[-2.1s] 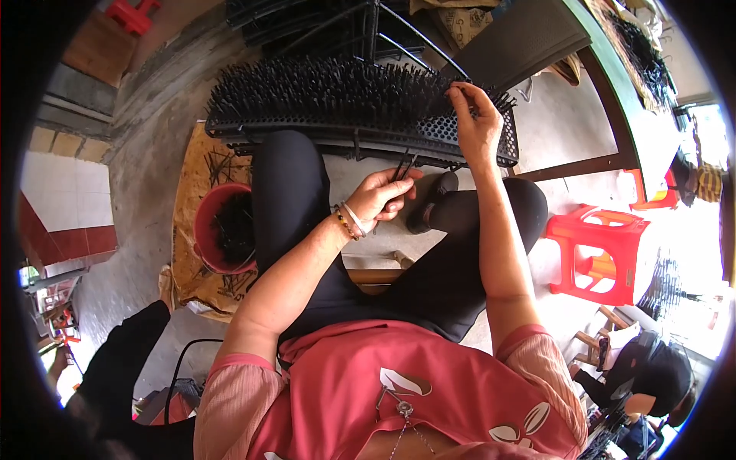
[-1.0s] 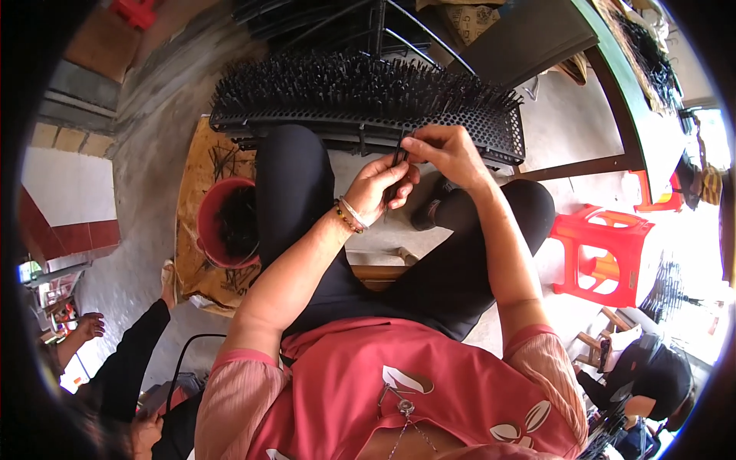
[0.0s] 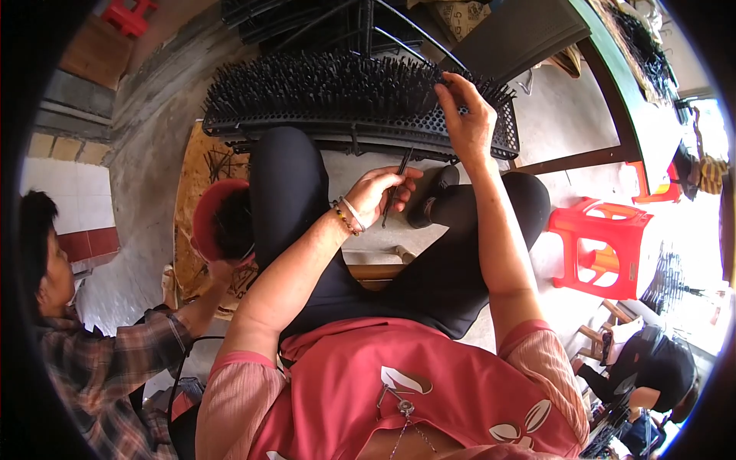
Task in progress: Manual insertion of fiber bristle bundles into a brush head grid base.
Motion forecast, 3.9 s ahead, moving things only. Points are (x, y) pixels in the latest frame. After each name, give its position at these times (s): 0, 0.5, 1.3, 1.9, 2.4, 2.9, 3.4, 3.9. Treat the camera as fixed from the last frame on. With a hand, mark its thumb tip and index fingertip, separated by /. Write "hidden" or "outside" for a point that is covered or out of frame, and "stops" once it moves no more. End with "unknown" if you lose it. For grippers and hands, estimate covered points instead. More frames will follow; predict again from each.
right hand: (440, 90)/(447, 76) (438, 89)/(445, 77) (435, 91)/(440, 81) (429, 117)/(421, 120) (449, 87)/(446, 84) (433, 100)/(434, 90) (429, 104)/(429, 92) (427, 101)/(425, 89)

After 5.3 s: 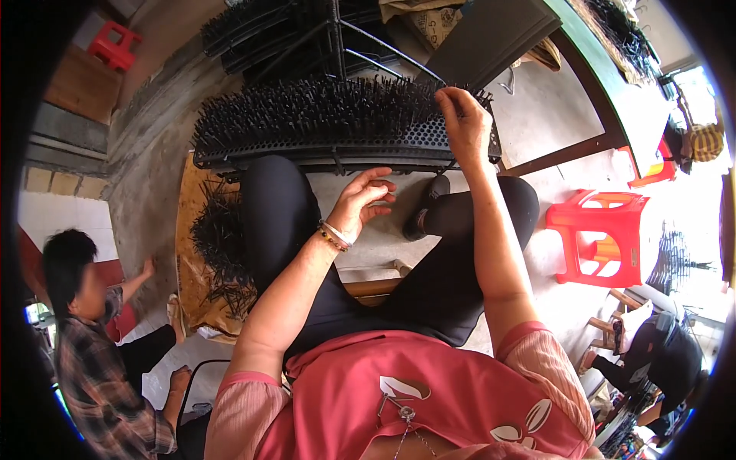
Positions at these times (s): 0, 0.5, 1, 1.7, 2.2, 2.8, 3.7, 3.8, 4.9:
right hand: (441, 96)/(444, 91) (429, 105)/(431, 100) (429, 107)/(431, 102) (426, 108)/(427, 104) (426, 108)/(427, 104) (483, 104)/(488, 99) (482, 97)/(489, 90) (485, 101)/(491, 92) (457, 89)/(468, 76)

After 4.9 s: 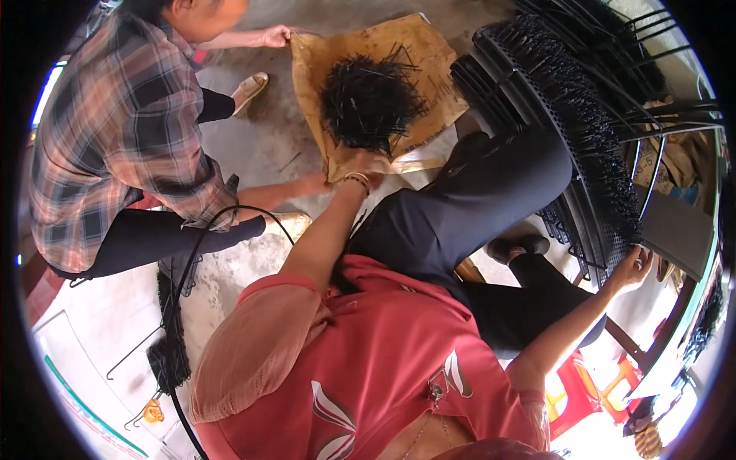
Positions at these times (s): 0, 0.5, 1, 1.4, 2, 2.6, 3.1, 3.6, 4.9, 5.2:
left hand: (377, 163)/(375, 163) (372, 145)/(370, 153) (402, 132)/(375, 108) (404, 140)/(389, 112) (414, 122)/(407, 115) (413, 128)/(408, 122) (409, 121)/(404, 117) (388, 108)/(377, 98) (379, 98)/(374, 99) (389, 108)/(372, 97)
right hand: (639, 247)/(649, 250) (642, 251)/(652, 253) (649, 264)/(657, 266) (649, 261)/(659, 264) (650, 259)/(659, 261) (648, 259)/(655, 261) (649, 259)/(654, 259) stops

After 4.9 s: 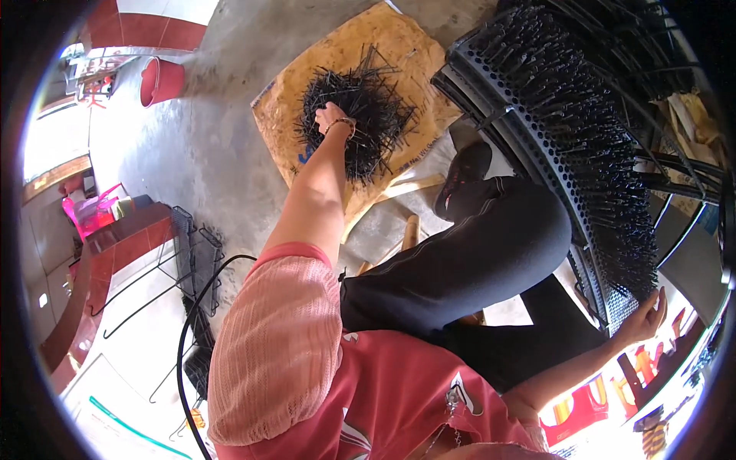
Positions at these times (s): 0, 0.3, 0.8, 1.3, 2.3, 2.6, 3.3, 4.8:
thick bundle of black bristles: hidden hidden hidden (321, 115) (295, 120) (300, 116) (289, 83) (265, 106)
left hand: (337, 112)/(332, 113) (350, 121)/(328, 113) (350, 121)/(329, 115) (338, 124)/(319, 117) (285, 102)/(295, 106) (298, 97)/(303, 98) (260, 61)/(272, 55) (277, 73)/(254, 60)
right hand: (656, 294)/(663, 290) (655, 291)/(660, 286) (654, 290)/(658, 284) (654, 289)/(659, 283) (652, 285)/(656, 281) (658, 291)/(663, 286) (381, 72)/(369, 83) (356, 85)/(326, 85)

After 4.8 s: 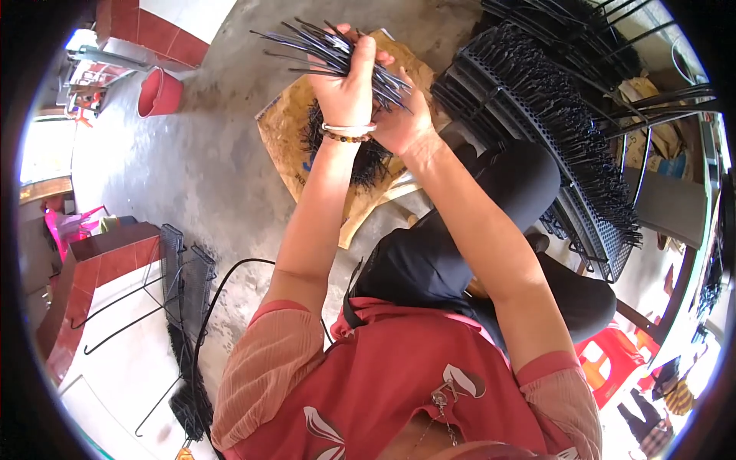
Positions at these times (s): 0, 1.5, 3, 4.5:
thick bundle of black bristles: (348, 64) (564, 233) (578, 257) (574, 255)
left hand: (368, 41)/(346, 32) (579, 245)/(583, 240) (586, 271)/(587, 265) (584, 267)/(588, 255)
right hand: (396, 73)/(375, 70) (614, 177)/(585, 163) (648, 238)/(646, 232) (637, 236)/(643, 231)

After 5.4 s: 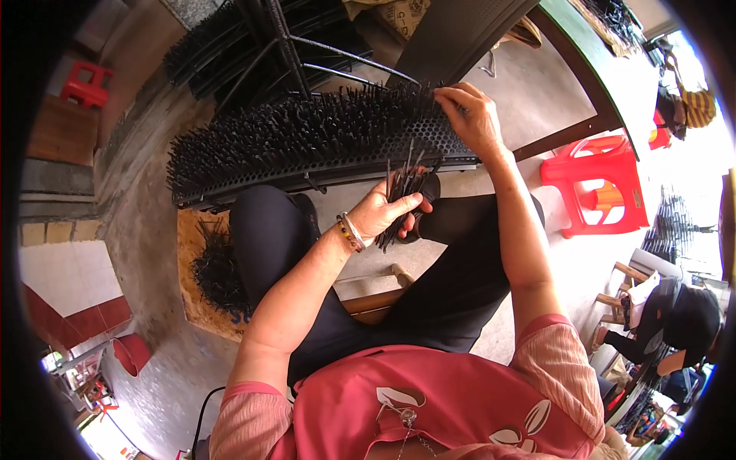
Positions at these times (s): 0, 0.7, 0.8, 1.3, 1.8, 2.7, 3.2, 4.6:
left hand: (420, 197)/(425, 174) (417, 196)/(420, 177) (416, 198)/(420, 177) (422, 200)/(429, 178) (421, 198)/(426, 194) (420, 189)/(426, 193) (420, 191)/(430, 191) (424, 192)/(431, 190)
right hand: (440, 103)/(436, 94) (440, 102)/(438, 94) (438, 102)/(436, 94) (421, 127)/(415, 136) (475, 77)/(475, 72) (471, 82)/(470, 79) (451, 94)/(452, 84) (451, 94)/(455, 84)

